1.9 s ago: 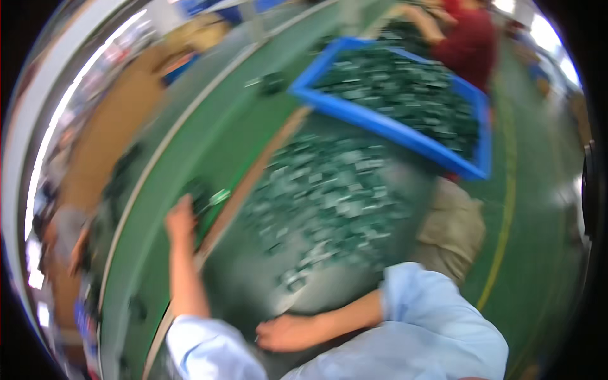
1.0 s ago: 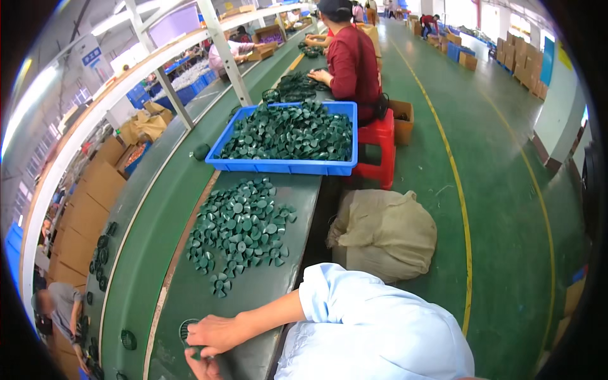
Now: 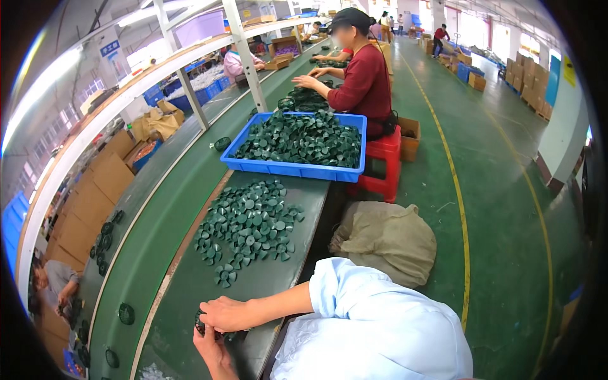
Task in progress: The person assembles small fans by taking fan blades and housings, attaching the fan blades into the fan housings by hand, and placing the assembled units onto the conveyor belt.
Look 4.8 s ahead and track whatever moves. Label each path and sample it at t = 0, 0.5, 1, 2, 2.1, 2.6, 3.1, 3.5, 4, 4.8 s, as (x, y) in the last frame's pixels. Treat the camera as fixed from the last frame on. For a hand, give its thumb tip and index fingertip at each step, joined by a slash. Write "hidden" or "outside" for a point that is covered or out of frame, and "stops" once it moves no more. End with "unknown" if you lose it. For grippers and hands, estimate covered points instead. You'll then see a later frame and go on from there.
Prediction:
dark green round fan housing: (209, 323) (195, 323) (167, 313) (163, 219) stops
dark green round fan housing: (126, 313) (126, 313) (126, 313) (176, 312) (178, 317) (177, 321) (182, 326) (186, 327) (193, 325) (196, 326)
dark green fan blade: (211, 328) (214, 314) (193, 312) hidden hidden hidden hidden hidden hidden hidden
dark green fan blade: hidden hidden hidden (228, 280) (228, 280) (222, 295) (223, 310) (224, 321) (200, 329) (200, 327)
left hand: (206, 321)/(206, 320) (216, 320)/(210, 315) (188, 313)/(188, 312) (186, 320)/(181, 312) (179, 319)/(174, 309) (168, 320)/(169, 322) (180, 328)/(184, 325) (186, 330)/(186, 325) (181, 329)/(192, 326) (193, 329)/(191, 324)
right hand: (215, 326)/(212, 321) (220, 317)/(218, 310) (195, 309)/(199, 307) (201, 251)/(199, 247) (196, 247)/(194, 242) (210, 286)/(209, 288) (217, 321)/(213, 313) (227, 318)/(225, 314) (207, 331)/(203, 323) (205, 328)/(198, 314)

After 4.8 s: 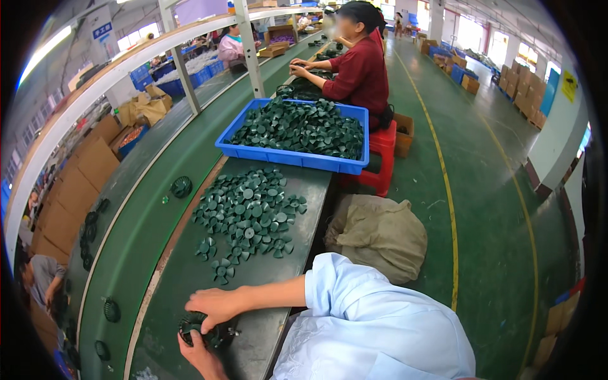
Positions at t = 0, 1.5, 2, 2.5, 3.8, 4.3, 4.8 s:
dark green round fan housing: (198, 330) (160, 205) stops
dark green round fan housing: (112, 310) (133, 313) (185, 340) (182, 329) (225, 326) (175, 194) (175, 194)
dark green fan blade: hidden (208, 285) (215, 292) (221, 302) (203, 335) hidden hidden
dark green fan blade: hidden (201, 254) (201, 254) (201, 254) (201, 254) (199, 289) (200, 326)
left hand: (192, 331)/(188, 325) (138, 315)/(126, 304) (176, 333)/(170, 321) (171, 328)/(179, 326) (199, 336)/(195, 331) (188, 338)/(185, 333) (140, 325)/(127, 319)
right hand: (205, 330)/(196, 314) (218, 292)/(215, 286) (211, 281)/(209, 286) (229, 304)/(223, 296) (208, 336)/(203, 326) (179, 256)/(177, 245) (215, 326)/(201, 315)

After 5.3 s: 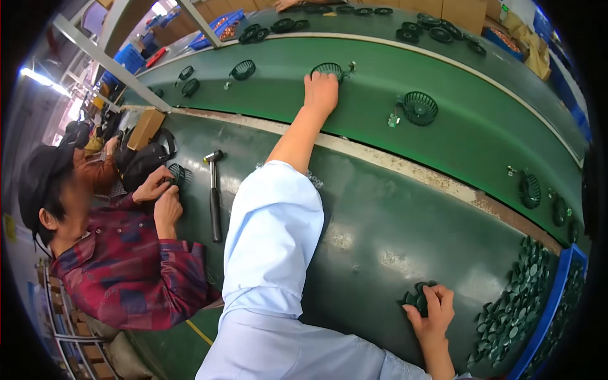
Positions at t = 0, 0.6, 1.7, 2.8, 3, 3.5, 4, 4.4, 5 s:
dark green round fan housing: (327, 75) (382, 219) hidden (358, 216) (358, 216) (358, 216) (400, 247) (391, 251) (402, 283)
dark green round fan housing: (419, 107) (419, 107) (388, 252) (409, 311) (409, 320) (520, 238) (536, 220) stops
dark green fan blade: (419, 298) (429, 300) (462, 270) (415, 307) (408, 303) hidden hidden hidden hidden
dark green fan blade: hidden hidden hidden hidden hidden hidden hidden (527, 250) (418, 296)
left hand: (332, 87)/(333, 82) (389, 208)/(398, 191) (389, 236)/(381, 226) (397, 271)/(400, 258) (398, 284)/(404, 269) (380, 247)/(379, 218) (384, 251)/(392, 240) (372, 237)/(367, 229) (390, 244)/(396, 254)
right hand: (406, 307)/(426, 289) (412, 307)/(428, 290) (441, 262)/(456, 257) (405, 286)/(426, 281) (394, 297)/(412, 284) (503, 235)/(510, 229) (525, 258)/(535, 251) (520, 255)/(531, 248) (415, 305)/(430, 291)

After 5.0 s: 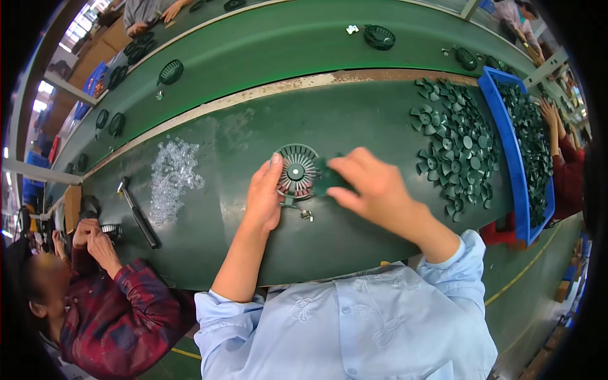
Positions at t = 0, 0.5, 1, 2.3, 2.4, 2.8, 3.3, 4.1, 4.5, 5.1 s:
dark green round fan housing: (296, 171) (299, 171) (303, 155) (432, 40) stops
dark green round fan housing: (171, 72) (171, 72) (171, 72) (171, 72) (171, 72) (171, 72) (171, 72) (238, 43) (314, 98) (299, 177)
dark green fan blade: (330, 178) (302, 168) (309, 154) hidden hidden hidden hidden hidden hidden hidden
dark green fan blade: hidden hidden hidden (298, 175) (295, 173) (292, 166) (325, 166) (318, 172) (331, 152) (333, 142)
left hand: (276, 154)/(292, 162) (295, 173)/(292, 159) (298, 172)/(288, 152) (296, 170)/(295, 163) (290, 168)/(287, 161) (291, 168)/(285, 158) (310, 175)/(312, 168) (246, 60)/(243, 50) (295, 129)/(295, 112) (276, 155)/(271, 155)
right hand: (337, 190)/(335, 165) (314, 181)/(312, 149) (316, 160)/(324, 149) (303, 193)/(310, 176) (304, 179)/(314, 163) (293, 186)/(300, 171) (325, 170)/(333, 155) (315, 181)/(323, 164) (328, 158)/(335, 146) (331, 147)/(340, 136)

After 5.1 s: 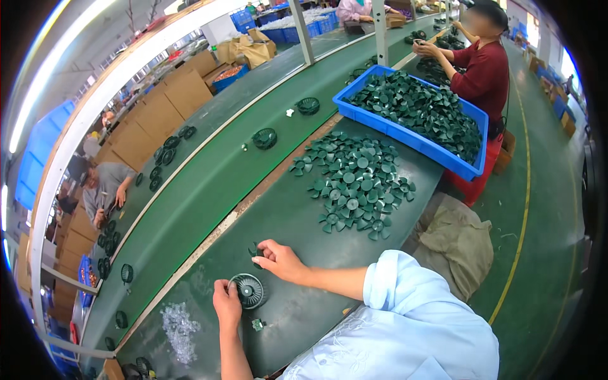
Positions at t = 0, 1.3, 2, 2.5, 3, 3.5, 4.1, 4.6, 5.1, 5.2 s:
dark green round fan housing: (246, 291) (253, 295) (263, 145) stops
dark green fan blade: (257, 256) (260, 291) hidden hidden hidden hidden hidden hidden hidden hidden
dark green fan blade: hidden hidden hidden (244, 261) (239, 292) (244, 286) (241, 293) (262, 269) (268, 271) (266, 272)
left hand: (232, 284)/(230, 285) (255, 292)/(248, 284) (252, 291)/(249, 284) (248, 289)/(244, 281) (238, 289)/(236, 283) (236, 290)/(236, 285) (242, 300)/(237, 291) (251, 291)/(253, 283) (220, 255)/(207, 243) (196, 235)/(179, 224)
right hand: (256, 260)/(260, 249) (263, 296)/(265, 278) (294, 173)/(289, 168) (251, 264)/(250, 263) (250, 297)/(246, 288) (248, 295)/(246, 281) (248, 300)/(244, 287) (265, 275)/(260, 258) (271, 278)/(264, 261) (270, 279)/(264, 262)

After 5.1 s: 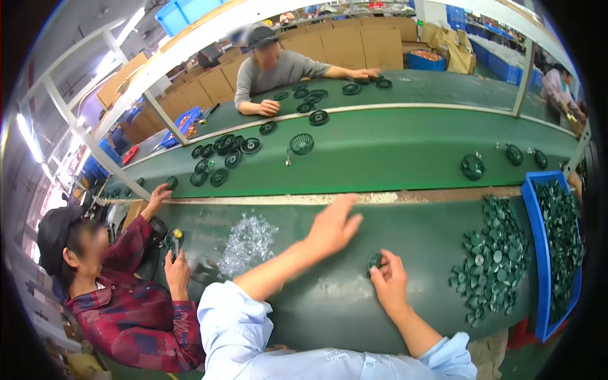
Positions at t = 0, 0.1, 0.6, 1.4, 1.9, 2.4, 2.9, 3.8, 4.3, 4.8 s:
dark green round fan housing: (301, 143) (301, 143) (314, 152) (356, 287) (345, 285) (355, 285) (356, 291) (427, 161) stops
dark green fan blade: (376, 263) (375, 264) (373, 265) (389, 249) (346, 282) (360, 276) (356, 282) hidden hidden hidden
left hand: (357, 219)/(353, 199) (342, 180)/(335, 158) (320, 158)/(321, 155) (352, 271)/(352, 262) (343, 262)/(354, 265) (357, 272)/(362, 264) (352, 280)/(353, 264) (348, 273)/(350, 265) stops
right hand: (373, 271)/(381, 253) (372, 272)/(381, 254) (372, 275)/(379, 257) (383, 257)/(393, 242) (351, 295)/(351, 280) (361, 288)/(364, 277) (361, 287)/(373, 266) (455, 207)/(467, 189) (479, 206)/(485, 200) (471, 221)/(468, 213)

